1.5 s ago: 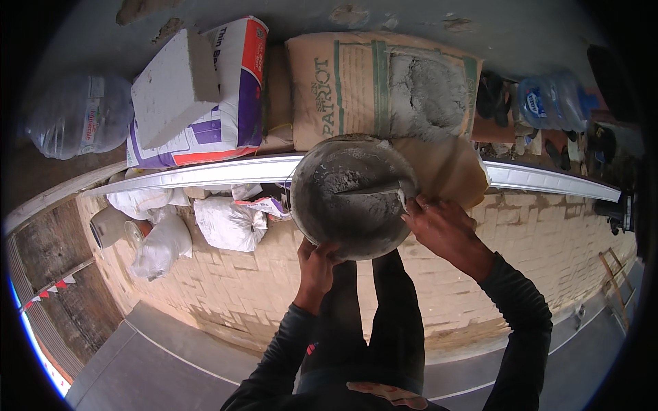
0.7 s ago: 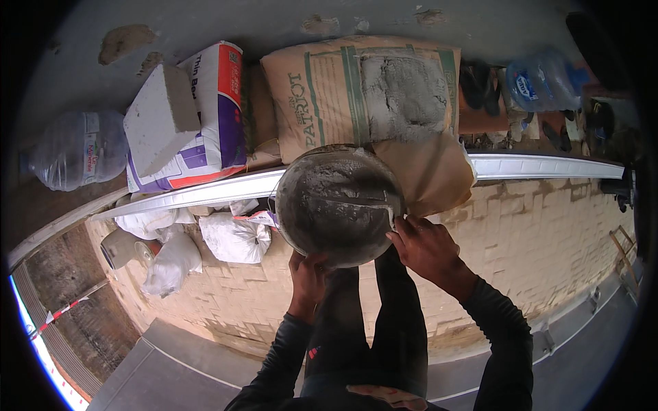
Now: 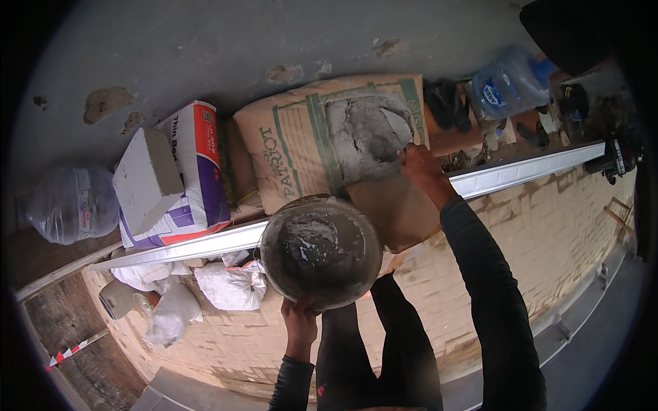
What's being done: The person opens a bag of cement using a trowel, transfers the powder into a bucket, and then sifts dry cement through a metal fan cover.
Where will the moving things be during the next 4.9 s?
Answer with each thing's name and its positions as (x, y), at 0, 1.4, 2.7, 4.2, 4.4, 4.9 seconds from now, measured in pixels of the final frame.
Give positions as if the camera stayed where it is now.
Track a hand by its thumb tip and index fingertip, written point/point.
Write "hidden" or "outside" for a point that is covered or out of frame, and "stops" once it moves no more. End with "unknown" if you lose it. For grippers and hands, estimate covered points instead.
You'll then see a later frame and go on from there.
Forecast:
grey cement-stained bucket: (321, 253) (316, 253) (315, 256) (260, 352) (257, 370) (240, 385)
trowel with wooden handle: (400, 134) (408, 170) (358, 255) (338, 332) (355, 341) (320, 357)
left hand: (311, 301)/(310, 287) (317, 296)/(311, 279) (315, 294)/(312, 276) (279, 371)/(275, 363) (279, 385)/(276, 378) (262, 396)/(260, 392)
right hand: (398, 152)/(408, 153) (433, 184)/(440, 203) (382, 281)/(390, 270) (351, 359)/(356, 356) (364, 361)/(369, 361) (327, 369)/(335, 371)

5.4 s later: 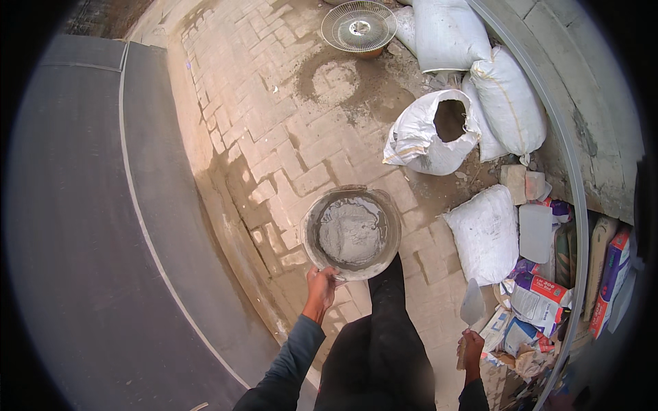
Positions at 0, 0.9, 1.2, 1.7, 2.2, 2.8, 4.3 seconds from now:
grey cement-stained bucket: (352, 232) (341, 83) (339, 91) stops
trowel with wooden handle: (471, 313) (406, 197) (395, 221) (350, 90) (354, 88) (352, 101) (353, 82)
left hand: (335, 270)/(331, 258) (323, 108)/(325, 104) (323, 112)/(322, 111) (309, 118)/(304, 114) (328, 134)/(323, 133) (326, 124)/(324, 128) (326, 128)/(325, 130)
right hand: (467, 329)/(462, 335) (407, 204)/(397, 212) (385, 230)/(372, 240) (356, 111)/(365, 111) (356, 102)/(356, 102) (351, 106)/(354, 107) (351, 95)/(353, 95)

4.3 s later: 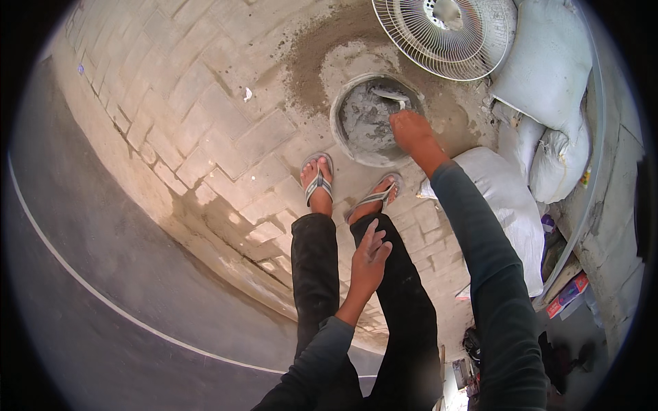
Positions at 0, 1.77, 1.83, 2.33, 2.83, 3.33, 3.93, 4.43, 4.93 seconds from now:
trowel with wooden handle: (396, 100) (410, 132) (406, 136) (372, 149) (387, 123) (383, 103) (385, 92) (404, 129) (409, 104)
right hand: (396, 130)/(397, 128) (396, 138)/(399, 144) (398, 140)/(400, 147) (382, 139)/(370, 149) (380, 151)/(383, 150) (384, 133)/(383, 130) (397, 127)/(395, 122) (412, 160)/(409, 157) (409, 130)/(411, 130)

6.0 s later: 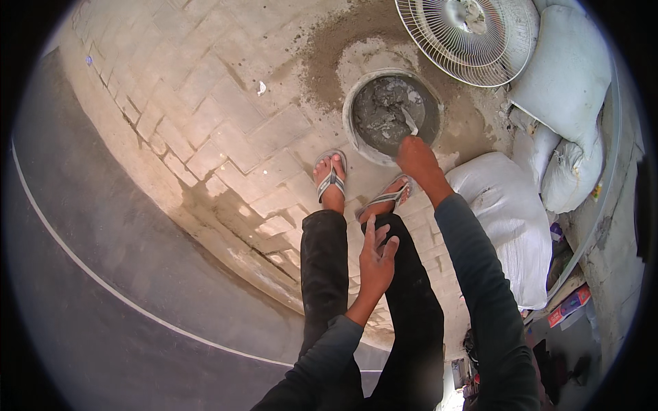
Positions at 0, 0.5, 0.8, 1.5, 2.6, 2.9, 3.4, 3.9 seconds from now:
trowel with wooden handle: (410, 122) (407, 107) (402, 132) (405, 154) (406, 156) (430, 236) (487, 331) (519, 293)
left hand: (395, 237)/(372, 215) (394, 240)/(374, 217) (391, 239)/(373, 217) (379, 243)/(360, 222) (383, 246)/(368, 225) (400, 268)/(391, 241) (522, 288)/(544, 277) (547, 251)/(548, 245)
right hand: (402, 152)/(406, 153) (405, 142)/(406, 140) (397, 162)/(397, 160) (397, 182)/(406, 176) (412, 177)/(404, 188) (431, 259)/(422, 269) (472, 356)/(462, 359) (502, 320)/(497, 317)

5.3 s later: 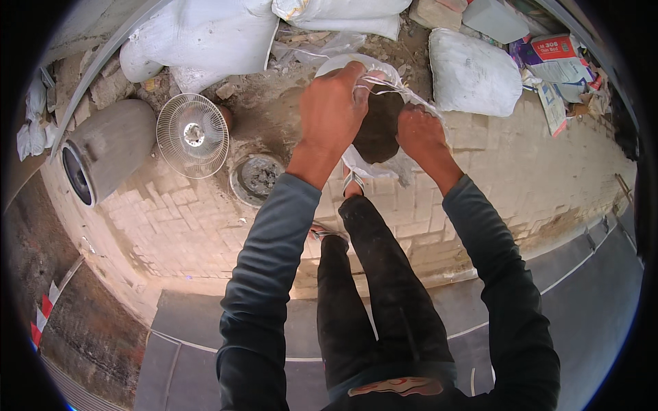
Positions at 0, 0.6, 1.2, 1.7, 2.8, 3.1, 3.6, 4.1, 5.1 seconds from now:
trowel with wooden handle: (403, 103) (382, 129) (365, 151) (384, 152) (424, 154) (414, 145) (416, 144) (418, 145) (431, 167)
white wire fan cover: (193, 136) (193, 136) (193, 136) (193, 136) (197, 239) (224, 270) (237, 280) (234, 268) (246, 163)
left hand: (365, 84)/(360, 74) (362, 80)/(352, 86) (372, 75)/(364, 84) (273, 142)/(264, 122) (243, 269)/(238, 263) (275, 289)/(269, 282) (290, 298)/(285, 291) (287, 282)/(284, 277) (273, 196)/(278, 198)
right hand: (403, 126)/(407, 120) (384, 113)/(382, 111) (357, 149)/(365, 156) (388, 150)/(393, 167) (422, 142)/(423, 159) (416, 144)/(420, 161) (417, 142)/(421, 158) (416, 142)/(425, 158) (431, 167)/(428, 184)

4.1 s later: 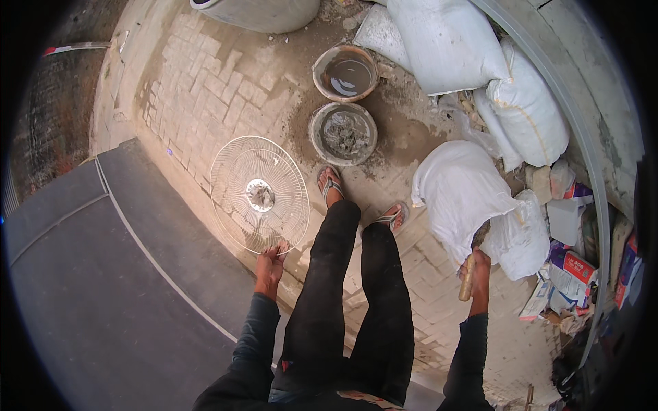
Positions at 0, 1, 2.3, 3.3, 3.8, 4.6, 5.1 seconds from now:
trowel with wooden handle: (476, 248) (477, 268) (361, 160) (365, 148) (373, 142) (488, 284) hidden
white wire fan cover: (260, 195) (344, 131) stops
left hand: (274, 247)/(272, 240) (324, 171)/(324, 177) (242, 247)/(240, 245) (252, 251)/(249, 248) (254, 255)/(251, 250) (366, 247)/(363, 222) (451, 226)/(451, 205)
right hand: (477, 245)/(472, 258) (478, 267)/(465, 276) (365, 171)/(361, 183) (362, 154)/(368, 165) (365, 148)/(375, 148) (461, 305)/(458, 310) (472, 214)/(473, 213)

